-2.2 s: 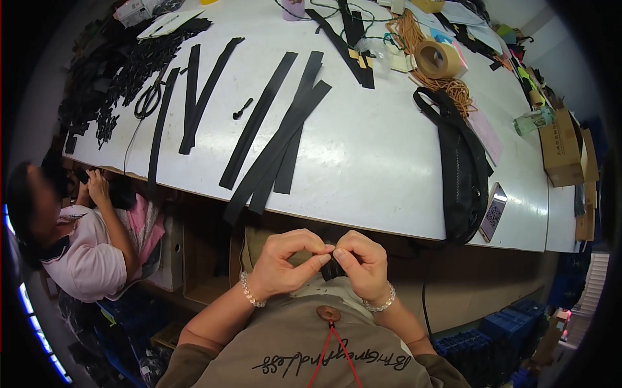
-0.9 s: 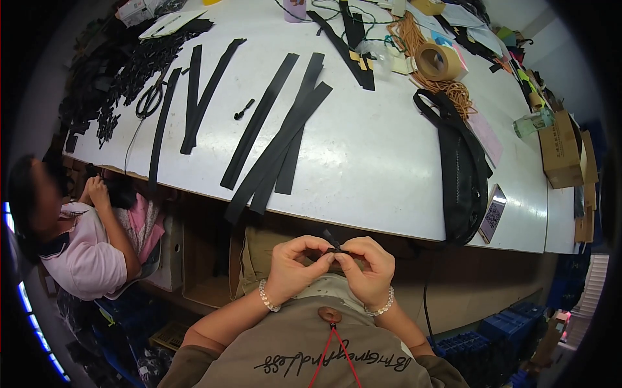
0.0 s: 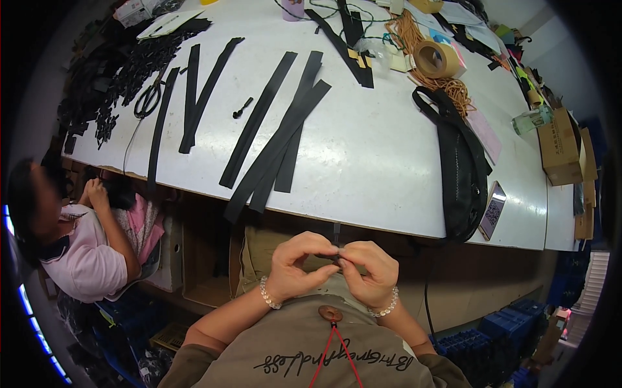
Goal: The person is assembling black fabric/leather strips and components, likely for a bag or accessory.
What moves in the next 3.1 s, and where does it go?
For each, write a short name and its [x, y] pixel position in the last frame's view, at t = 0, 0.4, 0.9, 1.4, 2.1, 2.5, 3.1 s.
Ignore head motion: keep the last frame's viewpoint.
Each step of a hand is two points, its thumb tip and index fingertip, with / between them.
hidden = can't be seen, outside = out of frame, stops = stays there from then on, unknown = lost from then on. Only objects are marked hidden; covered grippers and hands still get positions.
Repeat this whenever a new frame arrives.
black zipper strip: [337, 260] [336, 267] [338, 268] [337, 264] [338, 269] [337, 249] [334, 247]
black zipper slider with pull tab: [336, 237] [335, 239] [333, 241] [332, 244] [335, 250] hidden hidden
left hand: [333, 263]/[333, 253] [332, 271]/[331, 264] [334, 274]/[335, 269] [331, 262]/[332, 254] [332, 270]/[329, 263] [335, 245]/[334, 242] [335, 234]/[336, 232]
right hand: [344, 259]/[345, 253] [342, 270]/[343, 265] [343, 274]/[346, 270] [345, 262]/[343, 260] [346, 266]/[346, 262] [344, 246]/[341, 249] [347, 234]/[345, 234]

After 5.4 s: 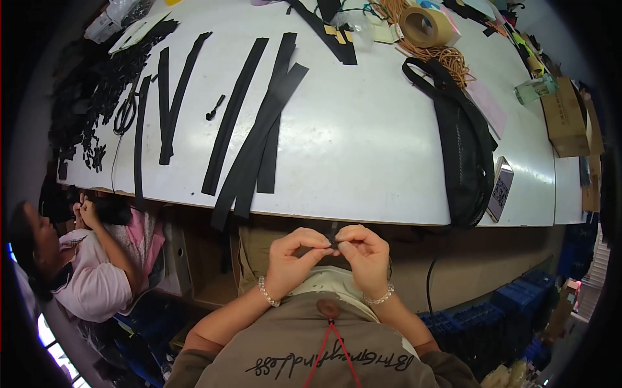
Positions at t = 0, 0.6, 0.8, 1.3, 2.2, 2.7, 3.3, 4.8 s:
left hand: [327, 249]/[324, 244] [329, 254]/[326, 248] [331, 252]/[328, 248] [332, 258]/[329, 254] [327, 256]/[328, 245] [327, 259]/[328, 250] [329, 233]/[330, 227] [323, 254]/[324, 251]
right hand: [342, 244]/[342, 238] [343, 255]/[345, 249] [343, 254]/[344, 244] [342, 259]/[342, 250] [341, 260]/[342, 255] [337, 259]/[341, 259] [338, 231]/[337, 236] [341, 253]/[339, 248]

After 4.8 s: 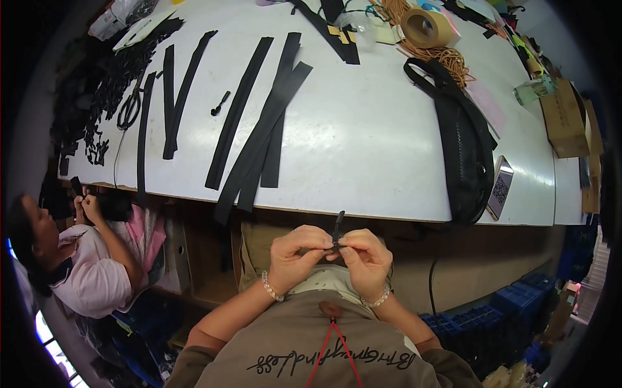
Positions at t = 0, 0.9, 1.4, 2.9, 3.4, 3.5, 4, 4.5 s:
black zipper strip: [332, 253] [334, 254] [334, 247] [336, 211] [335, 247] [336, 247] [326, 266] [326, 253]
left hand: [326, 249]/[328, 245] [328, 250]/[329, 246] [330, 247]/[326, 237] [341, 182]/[337, 182] [336, 208]/[334, 217] [336, 209]/[336, 218] [328, 226]/[330, 234] [321, 209]/[321, 214]
right hand: [344, 247]/[342, 242] [343, 251]/[345, 245] [349, 242]/[347, 230] [337, 190]/[327, 184] [328, 222]/[320, 221] [330, 224]/[323, 223] [330, 248]/[325, 243] [327, 223]/[326, 221]

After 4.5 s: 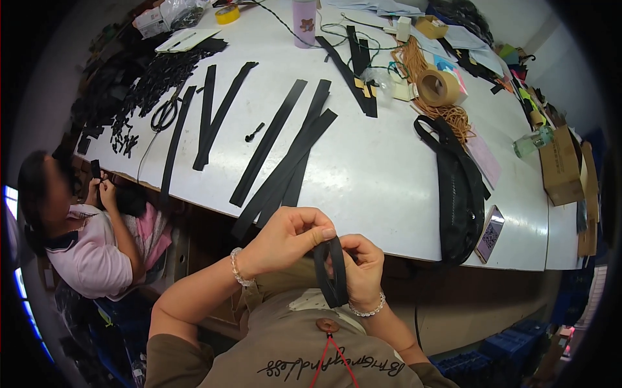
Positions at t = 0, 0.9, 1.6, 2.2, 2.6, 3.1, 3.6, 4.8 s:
black zipper strip: [331, 272] [335, 276] [349, 279] [344, 287] [344, 297] [345, 289] [342, 286] [338, 298]
left hand: [333, 234]/[331, 239] [334, 239]/[334, 242] [340, 262]/[342, 248] [329, 268]/[330, 262] [333, 274]/[334, 267] [339, 261]/[339, 257] [338, 253]/[338, 254] [335, 269]/[335, 264]
right hand: [335, 247]/[334, 246] [339, 255]/[332, 251] [347, 253]/[344, 244] [348, 265]/[350, 259] [347, 273]/[347, 270] [346, 261]/[350, 271] [347, 255]/[345, 256] [346, 271]/[349, 266]

